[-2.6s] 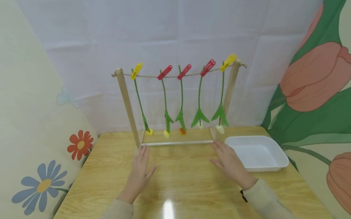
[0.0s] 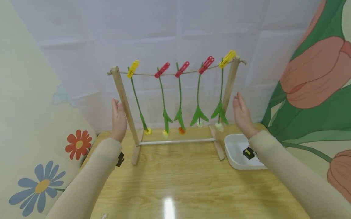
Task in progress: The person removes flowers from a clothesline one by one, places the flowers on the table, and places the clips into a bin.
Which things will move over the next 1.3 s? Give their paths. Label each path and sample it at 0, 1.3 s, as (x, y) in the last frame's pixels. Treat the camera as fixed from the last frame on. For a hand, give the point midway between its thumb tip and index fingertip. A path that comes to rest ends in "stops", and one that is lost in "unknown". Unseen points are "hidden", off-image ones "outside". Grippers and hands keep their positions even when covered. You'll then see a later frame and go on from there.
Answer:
left hand: (115, 99) (122, 93)
right hand: (241, 95) (233, 81)

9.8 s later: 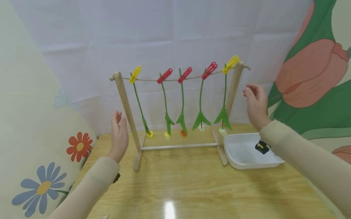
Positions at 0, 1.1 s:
left hand: (119, 113) (133, 104)
right hand: (249, 85) (215, 78)

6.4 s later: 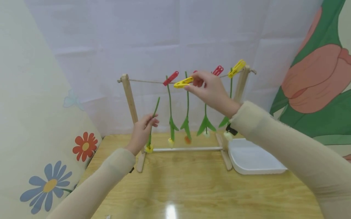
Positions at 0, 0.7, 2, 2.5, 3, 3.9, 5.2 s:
yellow tulip with green stem: (151, 123) (159, 132) (169, 141) (171, 144) (171, 146) (171, 150) (172, 155)
yellow clothespin: (184, 83) (196, 95) (218, 112) (223, 117) (228, 120) (234, 125) (241, 131)
left hand: (158, 118) (167, 130) (178, 141) (181, 143) (182, 146) (184, 150) (186, 154)
right hand: (189, 84) (202, 97) (225, 114) (230, 119) (235, 123) (242, 127) (249, 133)

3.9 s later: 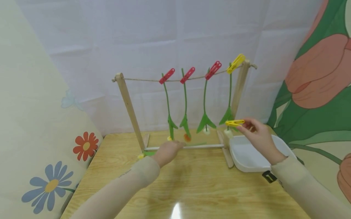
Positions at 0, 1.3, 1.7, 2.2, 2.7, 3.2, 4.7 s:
yellow tulip with green stem: (171, 149) (172, 154) (173, 155) (173, 156) (174, 156) stops
yellow clothespin: (235, 123) (241, 129) (243, 131) (246, 133) (246, 135) (247, 137) (247, 142)
left hand: (183, 149) (186, 153) (185, 155) (188, 157) (188, 158) stops
right hand: (242, 125) (250, 131) (251, 133) (254, 134) (254, 136) (254, 139) (252, 143)

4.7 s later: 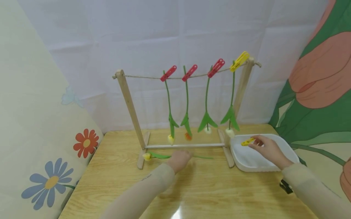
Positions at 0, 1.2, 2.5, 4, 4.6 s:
yellow clothespin: (248, 142) (245, 149) (239, 152) (243, 160) (243, 160)
left hand: (189, 159) (189, 161) (189, 163) (185, 161) (176, 156)
right hand: (254, 143) (250, 151) (243, 152) (249, 158) (255, 155)

